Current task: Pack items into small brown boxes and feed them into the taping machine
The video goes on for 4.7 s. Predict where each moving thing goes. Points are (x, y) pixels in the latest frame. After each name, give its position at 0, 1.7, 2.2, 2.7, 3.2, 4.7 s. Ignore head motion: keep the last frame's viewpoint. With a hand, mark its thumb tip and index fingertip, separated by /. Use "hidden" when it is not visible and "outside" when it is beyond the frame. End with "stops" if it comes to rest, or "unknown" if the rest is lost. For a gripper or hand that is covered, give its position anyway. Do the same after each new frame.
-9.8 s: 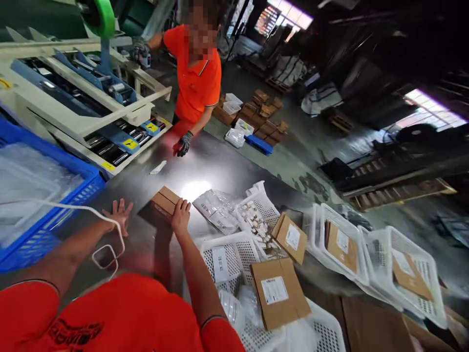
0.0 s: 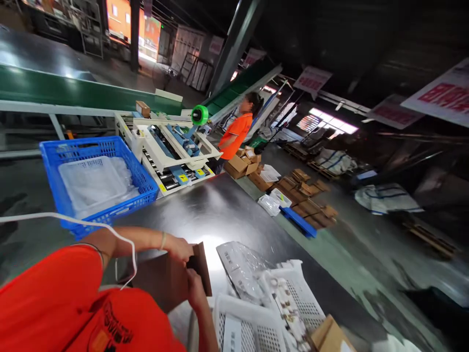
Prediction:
brown folding box with white label: (188, 275) (193, 285) (194, 289) (192, 290) (194, 295) (194, 293)
white round item in clear bag: hidden outside (193, 278) (190, 285) stops
flat grey plastic packet: (243, 270) (243, 270) (243, 270) (243, 270) (243, 270) (229, 256)
left hand: (182, 268)/(178, 264) (178, 275)/(192, 255) (181, 283)/(196, 258) (176, 282)/(184, 284) (178, 293)/(187, 291) (179, 290)/(183, 289)
right hand: (188, 273)/(182, 276) outside (190, 299)/(200, 268) (274, 306)/(272, 305) (292, 304)/(295, 302) (236, 268)/(236, 263)

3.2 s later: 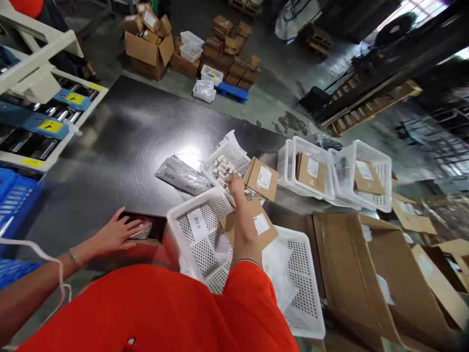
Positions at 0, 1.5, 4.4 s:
flat grey plastic packet: (182, 176) (170, 173) (200, 204)
right hand: (226, 171)/(229, 168) (180, 179)/(180, 174) (203, 204)/(202, 206)

